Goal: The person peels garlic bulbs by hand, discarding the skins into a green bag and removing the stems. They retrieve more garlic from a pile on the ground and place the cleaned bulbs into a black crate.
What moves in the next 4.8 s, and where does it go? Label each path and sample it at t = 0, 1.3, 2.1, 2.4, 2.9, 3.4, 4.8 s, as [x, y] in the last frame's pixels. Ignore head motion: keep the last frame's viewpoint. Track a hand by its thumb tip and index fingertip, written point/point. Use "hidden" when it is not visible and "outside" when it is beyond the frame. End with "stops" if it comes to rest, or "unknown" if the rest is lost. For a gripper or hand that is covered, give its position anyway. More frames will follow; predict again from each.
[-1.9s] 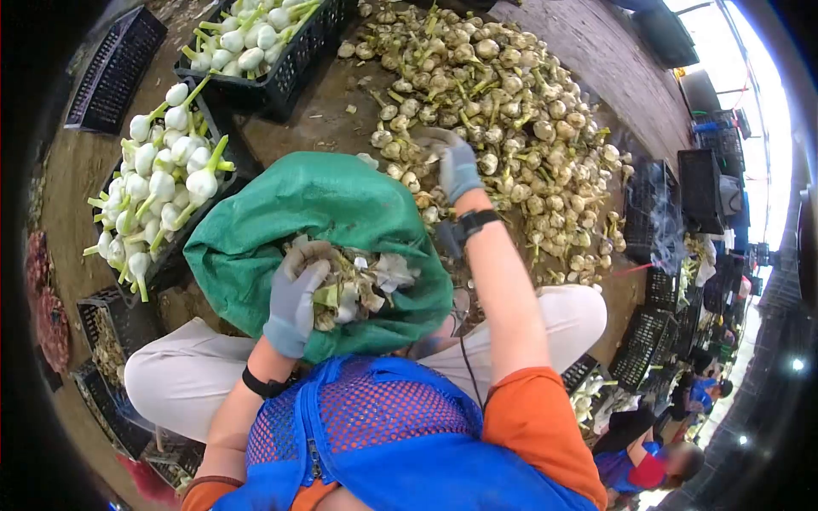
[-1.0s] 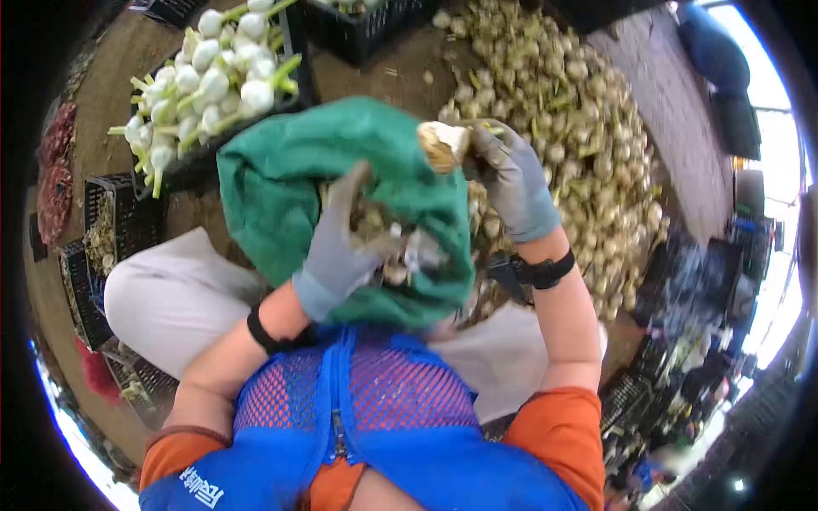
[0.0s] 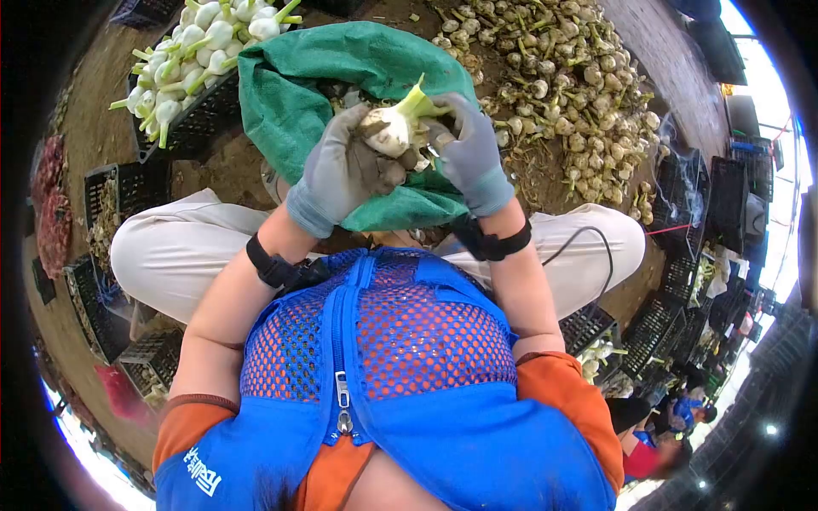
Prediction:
garlic bulb: [387, 132] [374, 116] [393, 121] [365, 89] [368, 82] [535, 140] hidden
left hand: [361, 109]/[408, 119] [355, 110]/[354, 113] [364, 131]/[368, 114] [337, 105]/[340, 86] [343, 100]/[345, 78] [414, 138]/[429, 122] [404, 121]/[406, 117]
right hand: [428, 125]/[426, 103] [437, 117]/[434, 86] [438, 118]/[440, 106] [426, 123]/[430, 102] [449, 115]/[434, 106] [567, 139]/[550, 124] [582, 233]/[586, 224]

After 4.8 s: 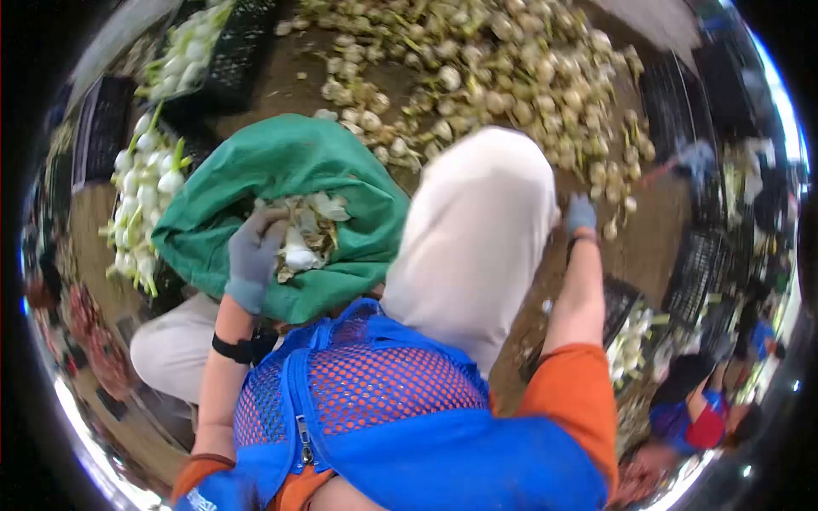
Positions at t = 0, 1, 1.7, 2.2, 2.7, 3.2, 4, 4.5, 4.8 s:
garlic bulb: hidden [256, 257] [260, 247] [268, 241] [250, 238] [259, 239] [260, 240] [254, 215] [247, 232]
left hand: [280, 226]/[282, 218] [276, 276]/[243, 234] [233, 244]/[262, 228] [269, 241]/[265, 232] [236, 247]/[238, 236] [261, 258]/[255, 246] [239, 256]/[241, 239] [235, 234]/[239, 221] [213, 227]/[228, 215]
right hand: [572, 208]/[573, 195] [271, 230]/[264, 225] [279, 237]/[279, 214] [289, 235]/[287, 226] [349, 161]/[343, 151] [274, 234]/[276, 227] [274, 244]/[258, 219] [290, 231]/[287, 215] [416, 145]/[419, 134]

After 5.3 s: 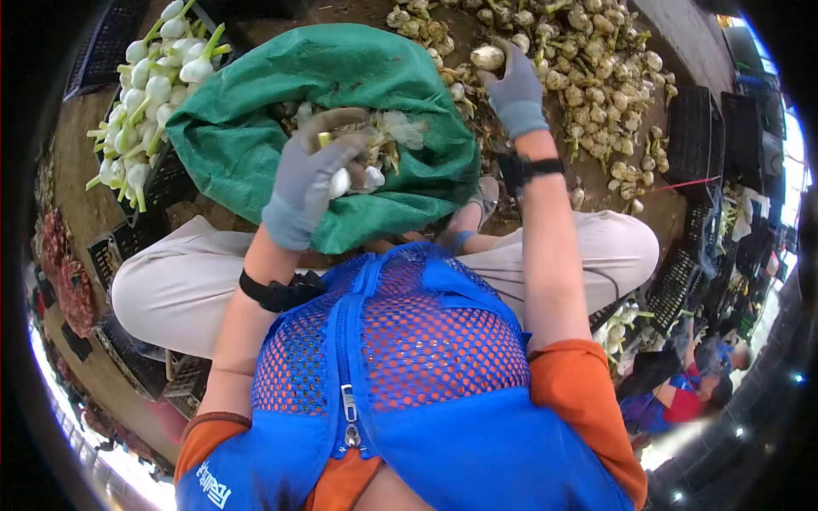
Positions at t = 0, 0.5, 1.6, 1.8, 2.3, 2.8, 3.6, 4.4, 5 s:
garlic bulb: [336, 180] [308, 180] [317, 202] [315, 203] [316, 200] [299, 170] [313, 176] [264, 188] [251, 174]
garlic bulb: [487, 57] [328, 141] [327, 151] [328, 160] [326, 156] [367, 147] [352, 140] [293, 141] [317, 178]
left hand: [361, 136]/[361, 119] [341, 169]/[326, 122] [326, 164]/[337, 139] [298, 148]/[340, 156] [325, 162]/[337, 149] [330, 160]/[323, 143] [329, 159]/[326, 142] [258, 160]/[266, 143] [279, 171]/[281, 164]
right hand: [482, 75]/[497, 48] [406, 117]/[404, 105] [358, 149]/[360, 128] [370, 149]/[371, 127] [372, 147]/[370, 135] [388, 132]/[377, 113] [379, 122]/[372, 106] [378, 128]/[367, 103] [349, 173]/[341, 130]

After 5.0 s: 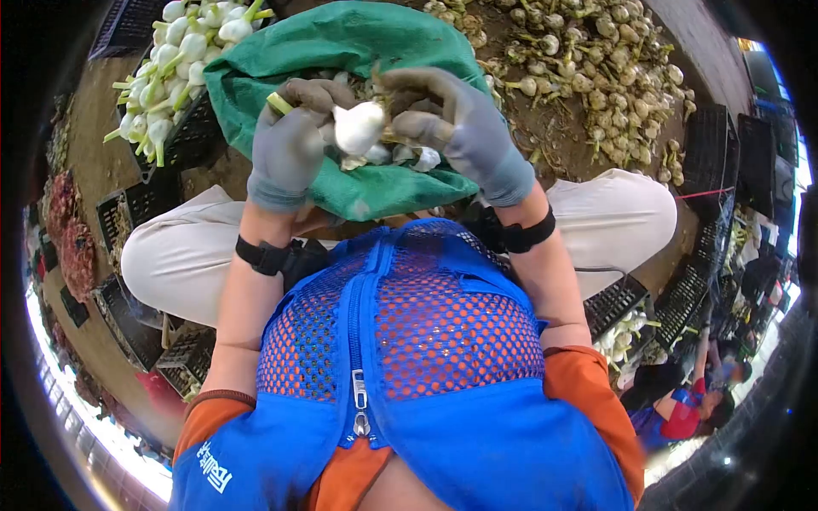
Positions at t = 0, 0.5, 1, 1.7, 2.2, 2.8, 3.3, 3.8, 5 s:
garlic bulb: [291, 115] [351, 137] [338, 125] [339, 136] [343, 139] [315, 120] [522, 152] hidden hidden
garlic bulb: [359, 126] [381, 99] [379, 103] [375, 103] [370, 104] [343, 87] [527, 112] hidden hidden
left hand: [320, 115]/[324, 109] [371, 100]/[371, 81] [365, 107]/[357, 89] [358, 107]/[357, 86] [346, 104]/[353, 86] [330, 100]/[328, 76] [371, 70]/[386, 33] [387, 90]/[394, 84] [446, 127]/[420, 60]
right hand: [395, 122]/[388, 85] [402, 116]/[406, 81] [401, 108]/[401, 99] [398, 108]/[399, 93] [411, 98]/[414, 81] [456, 69]/[428, 68] [575, 116]/[537, 93] [634, 369]/[646, 364] [472, 70]/[443, 66]

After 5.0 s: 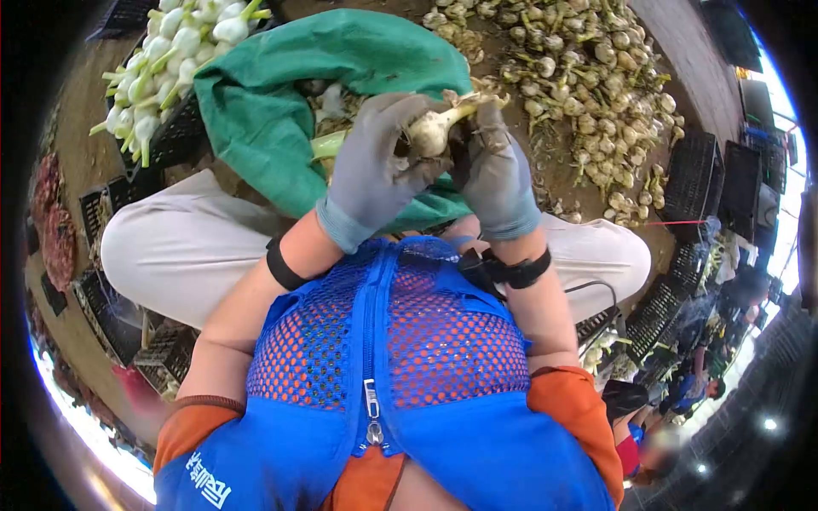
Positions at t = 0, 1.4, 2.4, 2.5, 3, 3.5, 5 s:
garlic bulb: [428, 133] [384, 140] [358, 128] [363, 130] [379, 122] [362, 106] [362, 175]
left hand: [441, 164]/[424, 97] [375, 139]/[371, 129] [334, 124]/[337, 122] [345, 128]/[345, 123] [348, 136]/[353, 114] [320, 113]/[334, 93] [389, 173]/[379, 120]
right hand: [474, 108]/[444, 99] [414, 140]/[413, 129] [443, 120]/[445, 94] [417, 126]/[419, 99] [445, 121]/[446, 114] [400, 129]/[397, 114] [407, 148]/[395, 121]

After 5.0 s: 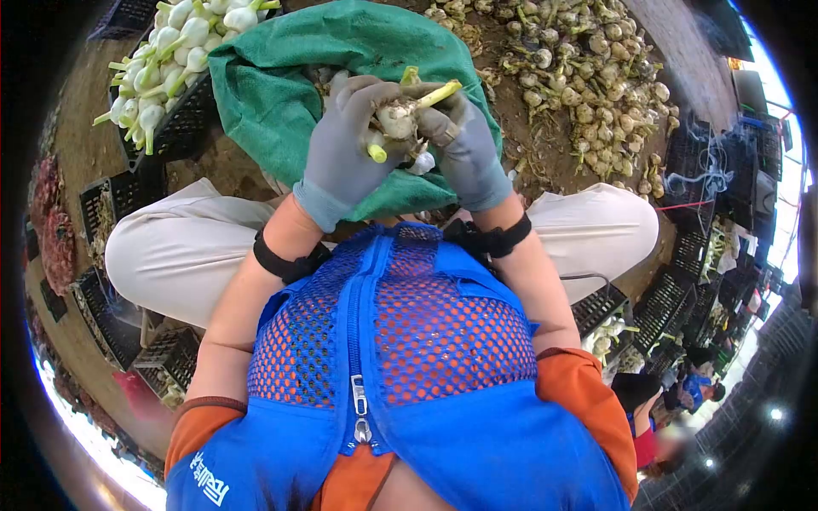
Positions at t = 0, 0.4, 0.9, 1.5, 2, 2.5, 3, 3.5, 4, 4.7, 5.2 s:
garlic bulb: [374, 143] [364, 143] [361, 163] [357, 145] [354, 126] [354, 132] [350, 140] [355, 146] [338, 138] [586, 197] hidden
garlic bulb: [397, 119] [396, 117] [389, 117] [385, 114] [383, 110] [388, 116] [388, 110] [401, 117] [374, 90] [614, 195] hidden
left hand: [401, 143]/[392, 88] [406, 143]/[395, 95] [362, 106]/[402, 102] [367, 109]/[377, 99] [371, 115]/[372, 105] [370, 119]/[371, 106] [373, 120]/[377, 100] [382, 127]/[390, 105] [351, 126]/[354, 90] [397, 107]/[399, 71] [402, 108]/[405, 93]
right hand: [421, 112]/[407, 91] [425, 112]/[413, 98] [427, 114]/[421, 91] [430, 112]/[418, 96] [391, 109]/[398, 100] [413, 103]/[416, 99] [410, 105]/[413, 85] [437, 99]/[442, 92] [411, 108]/[412, 85] [633, 210]/[620, 191] [615, 363]/[624, 364]

